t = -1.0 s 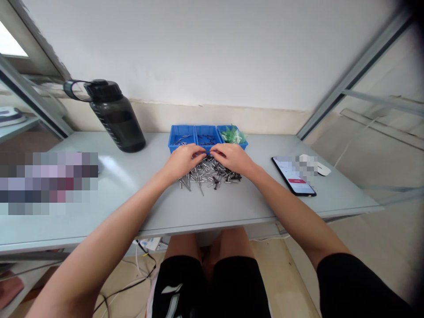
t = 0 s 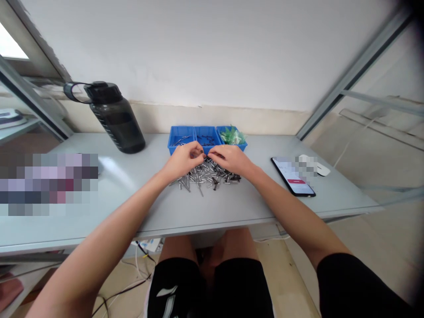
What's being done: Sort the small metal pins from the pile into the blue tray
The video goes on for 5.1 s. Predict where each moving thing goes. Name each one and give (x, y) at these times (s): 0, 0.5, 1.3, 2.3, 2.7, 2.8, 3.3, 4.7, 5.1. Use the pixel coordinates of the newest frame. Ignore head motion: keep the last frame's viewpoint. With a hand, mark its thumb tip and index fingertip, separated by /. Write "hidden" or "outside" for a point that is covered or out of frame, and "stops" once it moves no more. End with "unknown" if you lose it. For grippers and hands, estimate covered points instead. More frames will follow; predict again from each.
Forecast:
left hand: (203, 156)/(203, 156) (203, 158)/(205, 158) (202, 156)/(204, 157) (205, 155)/(207, 155) (205, 155)/(205, 155) (206, 155)/(206, 155) (203, 151)/(205, 150) (198, 159)/(198, 160) (196, 163)/(197, 165)
right hand: (209, 156)/(209, 157) (209, 157)/(207, 156) (211, 155)/(208, 153) (209, 158)/(207, 157) (212, 153)/(205, 149) (211, 153)/(206, 152) (212, 153)/(209, 150) (212, 153)/(209, 145) (210, 162)/(206, 163)

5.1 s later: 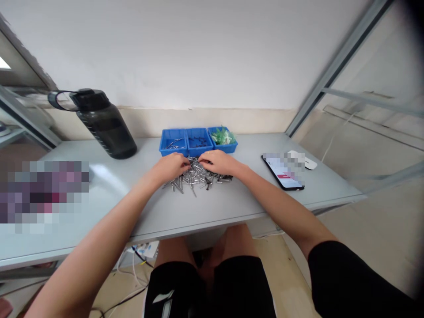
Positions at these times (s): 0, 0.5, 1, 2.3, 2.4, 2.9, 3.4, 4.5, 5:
left hand: (189, 165)/(190, 167) (186, 165)/(189, 168) (195, 157)/(196, 157) (198, 154)/(196, 157) (198, 156)/(196, 158) (197, 157)/(197, 156) (195, 158)/(194, 159) (194, 158)/(197, 158) (195, 158)/(200, 156)
right hand: (201, 163)/(198, 164) (200, 164)/(197, 166) (198, 162)/(198, 162) (202, 153)/(198, 152) (202, 153)/(198, 152) (199, 160)/(201, 162) stops

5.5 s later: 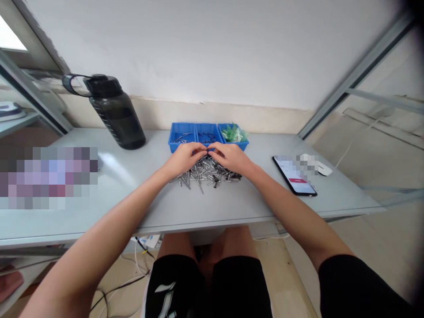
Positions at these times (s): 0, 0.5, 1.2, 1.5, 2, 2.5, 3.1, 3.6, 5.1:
small dark metal pin: (207, 151) (208, 152) (207, 152) (206, 152) (208, 151) (204, 153) (209, 150) (210, 154) (215, 144)
right hand: (211, 153)/(207, 150) (212, 154)/(209, 152) (212, 155)/(209, 155) (212, 155)/(209, 155) (211, 156)/(209, 156) (210, 157)/(208, 158) (212, 152)/(208, 147) (213, 153)/(211, 153) (215, 147)/(213, 143)

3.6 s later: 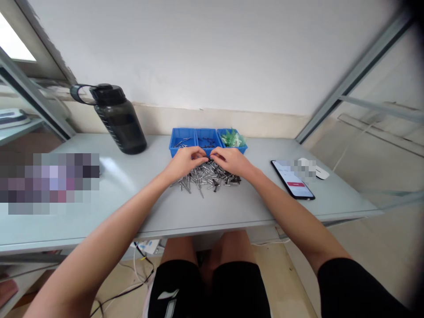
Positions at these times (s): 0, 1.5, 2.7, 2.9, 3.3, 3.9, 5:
small dark metal pin: (210, 158) (215, 148) hidden hidden hidden hidden hidden
long silver metal pin: hidden hidden hidden hidden hidden (202, 172) (205, 159)
left hand: (207, 158)/(206, 158) (202, 160)/(204, 159) (203, 174)/(202, 175) (204, 177)/(204, 177) (203, 178)/(204, 179) (201, 175)/(201, 179) (202, 162)/(200, 163)
right hand: (213, 157)/(211, 157) (215, 152)/(214, 147) (210, 166)/(207, 164) (211, 165)/(207, 164) (211, 166)/(207, 164) (210, 165)/(207, 164) (211, 159)/(207, 160)

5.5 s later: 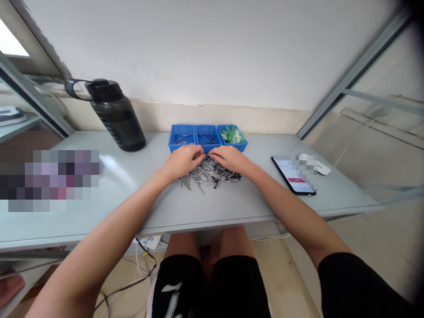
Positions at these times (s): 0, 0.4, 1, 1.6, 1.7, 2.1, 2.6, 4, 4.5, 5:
right hand: (211, 155)/(208, 157) (210, 156)/(208, 158) (212, 151)/(208, 148) (212, 154)/(209, 156) stops

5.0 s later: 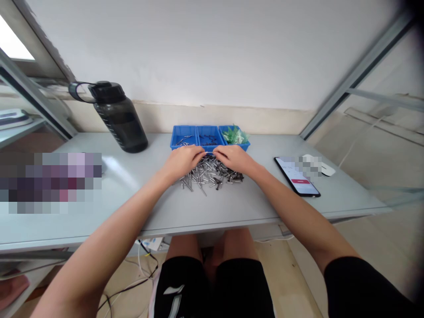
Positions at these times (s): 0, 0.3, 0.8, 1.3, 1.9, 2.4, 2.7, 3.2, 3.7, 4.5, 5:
right hand: (215, 153)/(213, 157) (215, 153)/(213, 156) (215, 153)/(213, 156) (215, 153)/(213, 155) (211, 158)/(212, 161) (213, 155)/(211, 156) (212, 155)/(209, 153) (214, 152)/(208, 149) (212, 155)/(209, 156) (215, 151)/(213, 153) (215, 152)/(213, 154)

